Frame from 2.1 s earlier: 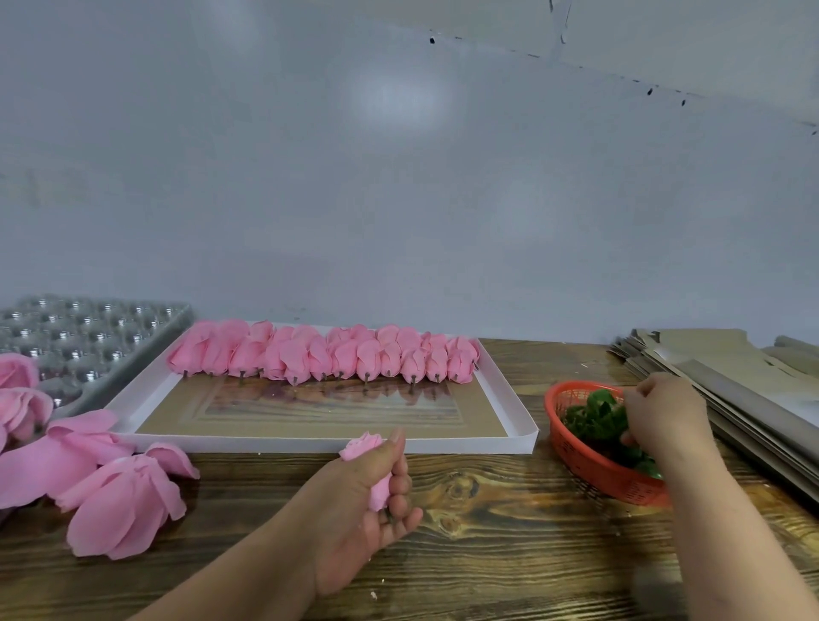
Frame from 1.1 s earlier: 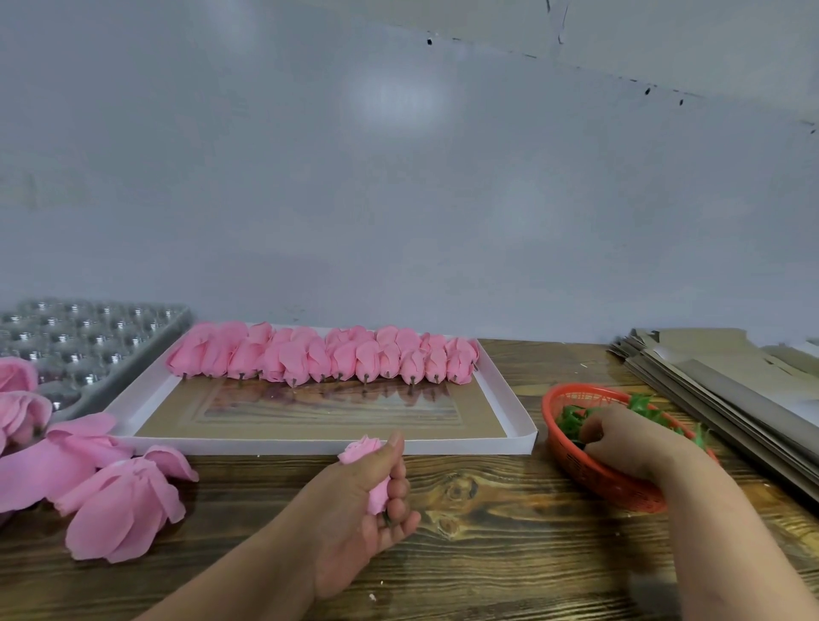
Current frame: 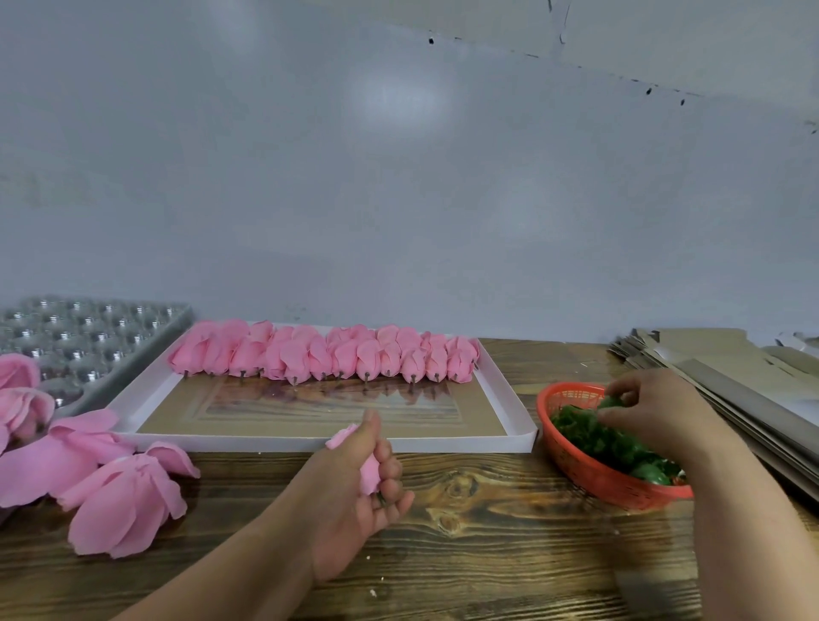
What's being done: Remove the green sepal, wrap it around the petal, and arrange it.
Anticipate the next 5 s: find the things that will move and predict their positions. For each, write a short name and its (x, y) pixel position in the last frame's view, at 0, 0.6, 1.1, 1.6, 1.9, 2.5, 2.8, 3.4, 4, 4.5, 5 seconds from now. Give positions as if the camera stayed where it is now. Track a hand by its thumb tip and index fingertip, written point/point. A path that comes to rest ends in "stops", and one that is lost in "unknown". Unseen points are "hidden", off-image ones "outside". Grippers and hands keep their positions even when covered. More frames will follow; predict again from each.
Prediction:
pink rose bud: (362, 461) (334, 423) (334, 423) (334, 426) (335, 432) (336, 430) (337, 425) (337, 422) (331, 420) (331, 420) (336, 425)
green sepal: (609, 406) (368, 446) (369, 443) (365, 442) (360, 446) (356, 446) (367, 437) (372, 434) (370, 433) (368, 430) (359, 436)
left hand: (381, 411)/(384, 457) (323, 371)/(355, 410) (335, 379)/(369, 423) (340, 386)/(382, 408) (321, 385)/(369, 395) (318, 383)/(368, 392) (318, 380)/(373, 383) (341, 379)/(387, 379) (354, 385)/(388, 392) (330, 378)/(383, 392) (317, 378)/(372, 389)
right hand: (592, 413)/(597, 399) (361, 480)/(366, 447) (344, 473)/(351, 445) (360, 467)/(345, 445) (365, 460)/(347, 448) (347, 470)/(330, 432) (358, 462)/(344, 425) (355, 461)/(353, 418) (354, 461)/(350, 416) (359, 454)/(361, 416) (343, 462)/(338, 421)

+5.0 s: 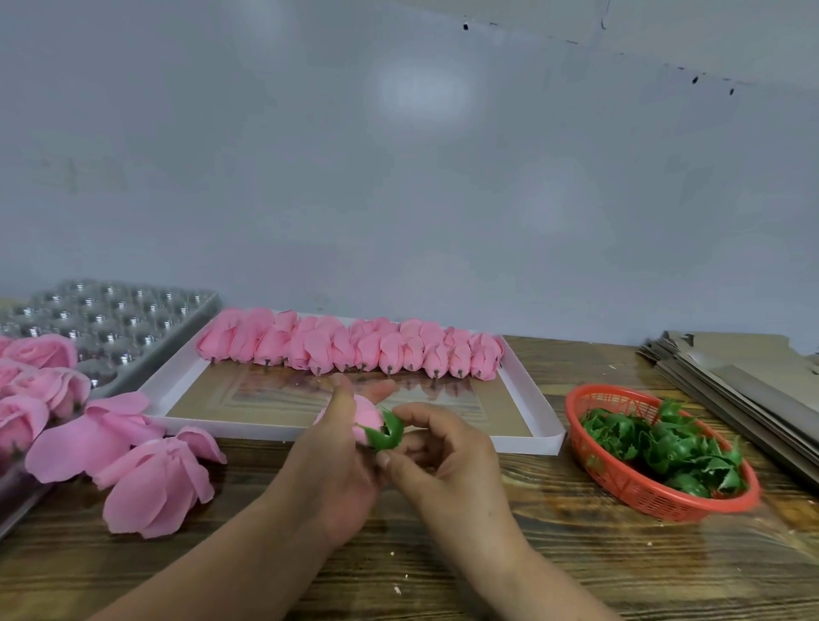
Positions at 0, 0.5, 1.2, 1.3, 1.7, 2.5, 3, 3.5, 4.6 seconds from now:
pink rose bud: (362, 417) (369, 412) (371, 423) (373, 423) (376, 409) (378, 403) (371, 412) (382, 440) (380, 424)
green sepal: (388, 430) (393, 424) (394, 431) (401, 430) (406, 416) (408, 419) (407, 423) hidden (390, 435)
left hand: (344, 369)/(398, 383) (353, 366)/(410, 379) (357, 378)/(412, 389) (357, 378)/(414, 389) (348, 359)/(406, 359) (372, 348)/(420, 350) (374, 372)/(418, 365) (420, 413)/(437, 391) (366, 380)/(429, 386)
right hand: (371, 456)/(368, 415) (389, 448)/(382, 410) (377, 454)/(381, 422) (392, 448)/(391, 425) (400, 441)/(394, 392) (395, 450)/(391, 395) (385, 449)/(377, 405) (389, 464)/(369, 432) (381, 449)/(380, 412)

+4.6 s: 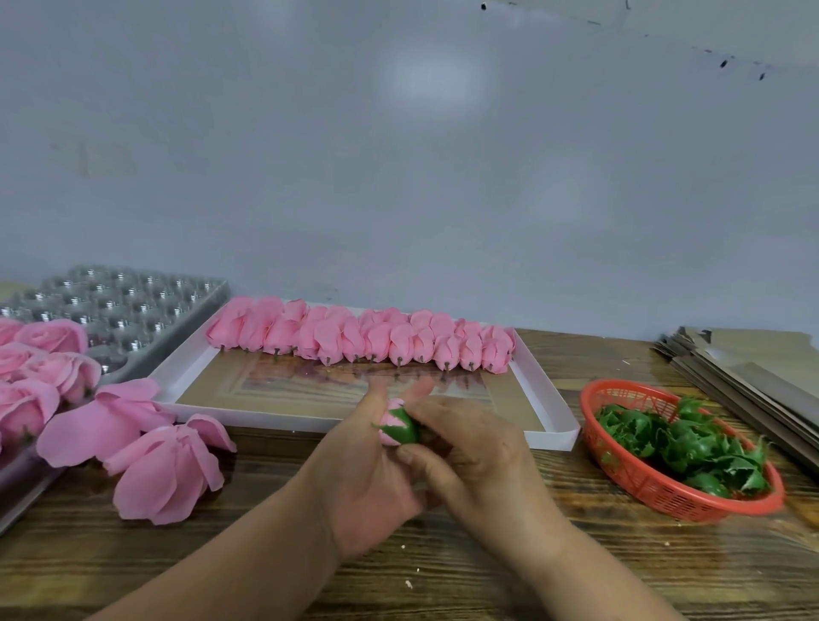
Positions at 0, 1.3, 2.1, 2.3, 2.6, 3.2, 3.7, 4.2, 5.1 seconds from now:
pink rose bud: (392, 416) (380, 402) (381, 401) (382, 403) (375, 401) (378, 399) (396, 399) (400, 405) (312, 363)
green sepal: (402, 428) (412, 448) (400, 451) (398, 452) (394, 453) (397, 451) (399, 448) (408, 448) (319, 399)
left hand: (378, 371)/(442, 378) (439, 400)/(451, 416) (442, 396)/(458, 409) (452, 433)/(465, 410) (433, 403)/(451, 409) (436, 391)/(449, 416) (420, 421)/(450, 423) (422, 429)/(431, 431) (338, 386)/(328, 392)
right hand: (393, 442)/(393, 403) (414, 418)/(413, 442) (384, 449)/(382, 445) (397, 446)/(372, 440) (390, 452)/(381, 440) (378, 449)/(366, 432) (392, 437)/(375, 429) (407, 438)/(382, 436) (380, 480)/(373, 483)

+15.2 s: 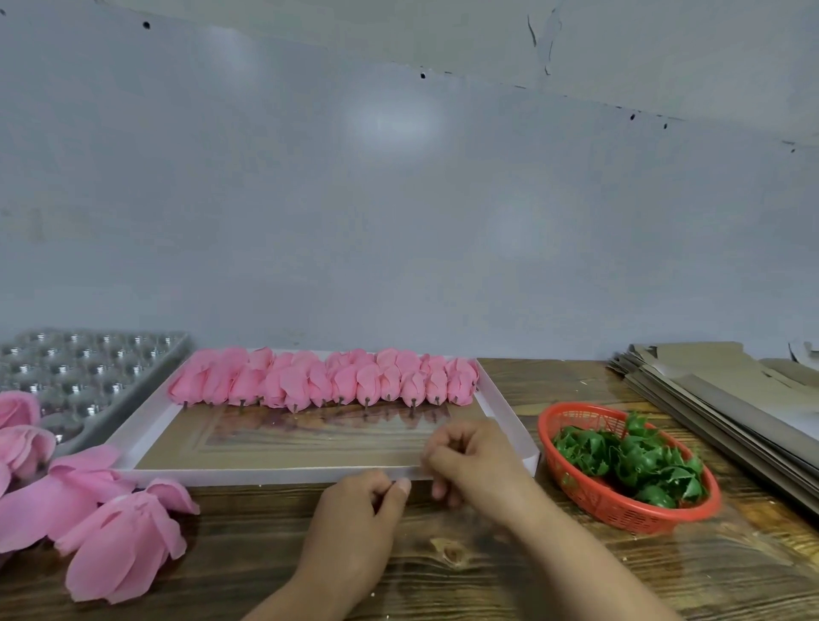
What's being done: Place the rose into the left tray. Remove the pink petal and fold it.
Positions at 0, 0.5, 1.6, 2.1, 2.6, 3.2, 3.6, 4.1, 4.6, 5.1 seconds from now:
pink rose bud with loose petals: (461, 385) (462, 384) (470, 431) (447, 496) (440, 506) (445, 519) (440, 532) (428, 517) (432, 518) (441, 530)
left hand: (405, 474)/(391, 519) (414, 475)/(393, 511) (415, 481)/(397, 516) (429, 457)/(453, 467) (423, 482)/(436, 487) (429, 493)/(444, 501) (423, 460)/(437, 485) (480, 560)/(435, 405) (435, 535)/(451, 526) (427, 559)/(440, 562)
right hand: (423, 460)/(426, 470) (462, 395)/(456, 396) (469, 428)/(470, 422) (451, 476)/(438, 479) (458, 506)/(445, 473) (452, 510)/(443, 489) (455, 520)/(439, 511) (425, 535)/(419, 498) (434, 508)/(443, 492) (462, 522)/(443, 486)

